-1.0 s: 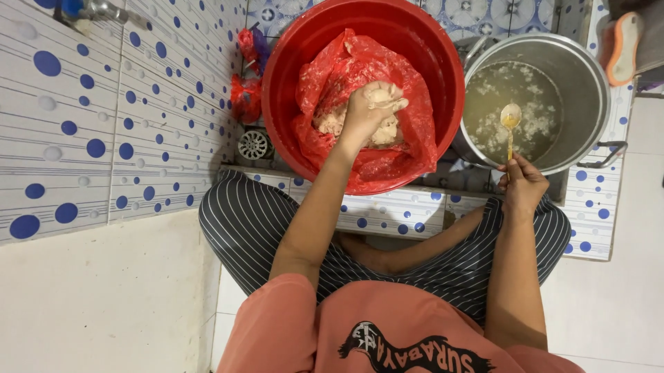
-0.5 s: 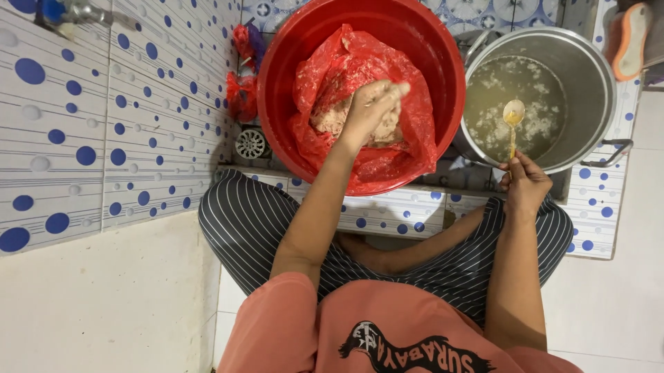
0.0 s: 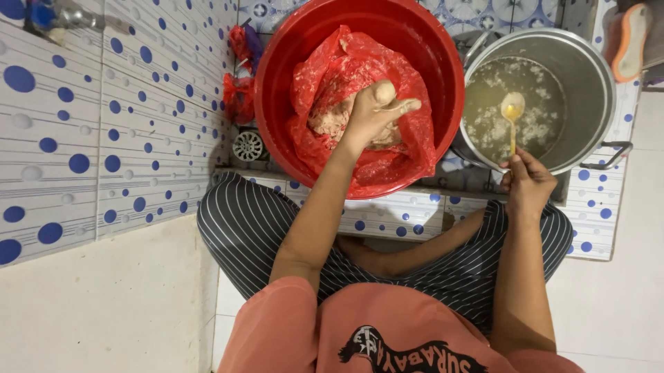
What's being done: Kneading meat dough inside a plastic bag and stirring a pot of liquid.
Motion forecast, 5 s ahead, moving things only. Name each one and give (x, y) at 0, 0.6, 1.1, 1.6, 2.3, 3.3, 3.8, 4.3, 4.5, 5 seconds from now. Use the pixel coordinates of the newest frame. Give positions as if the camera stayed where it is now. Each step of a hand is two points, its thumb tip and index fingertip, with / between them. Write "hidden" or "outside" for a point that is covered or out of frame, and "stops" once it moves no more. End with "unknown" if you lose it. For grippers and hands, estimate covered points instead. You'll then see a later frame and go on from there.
gold metal spoon: (513, 121) (426, 87) (401, 118) (500, 127) (514, 126) (528, 104) (514, 114) (519, 120) (529, 125) (540, 129)
small meatball: (384, 92) (387, 93) (387, 106) (489, 115) hidden hidden hidden hidden hidden hidden
small meatball: hidden hidden hidden hidden hidden hidden hidden hidden (374, 27) (383, 66)
left hand: (413, 108)/(394, 104) (412, 110)/(402, 104) (388, 121)/(382, 115) (365, 128)/(368, 122) (372, 140)/(364, 117) (384, 71)/(379, 93) unknown
right hand: (514, 155)/(515, 146) (459, 129)/(448, 115) (427, 145)/(418, 137) (515, 141)/(509, 135) (522, 154)/(519, 146) (529, 138)/(529, 128) (522, 141)/(521, 135) (522, 148)/(524, 141) (531, 156)/(532, 147) (535, 160)/(537, 152)

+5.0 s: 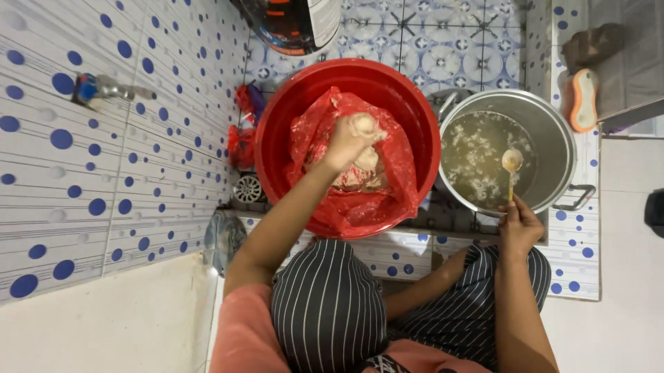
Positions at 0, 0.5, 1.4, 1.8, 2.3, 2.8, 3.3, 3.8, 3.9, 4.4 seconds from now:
gold metal spoon: (511, 174) (503, 159) (399, 135) (387, 154) (470, 157) (489, 168) (484, 173) (505, 168) (505, 167) (532, 164)
pale meat dough: (359, 157) (354, 155) (347, 167) (345, 165) (347, 166) (344, 167) (344, 165) (347, 160) (347, 159) (347, 165)
small meatball: (363, 123) (367, 130) (374, 141) (372, 144) (457, 143) hidden hidden hidden hidden hidden
left hand: (385, 137)/(374, 131) (391, 147)/(384, 131) (396, 152)/(386, 148) (384, 157)/(382, 154) (372, 171)/(370, 166) (355, 182)/(355, 165) (342, 180)/(342, 179) (331, 130)/(338, 150) (335, 127)/(336, 146) (360, 158)/(349, 149)
right hand: (511, 202)/(511, 195) (507, 192)/(508, 184) (428, 168)/(417, 158) (408, 180)/(400, 172) (484, 177)/(482, 172) (501, 188)/(496, 181) (498, 199)/(495, 192) (508, 197)/(509, 189) (508, 195)/(509, 187) (528, 194)/(529, 187)

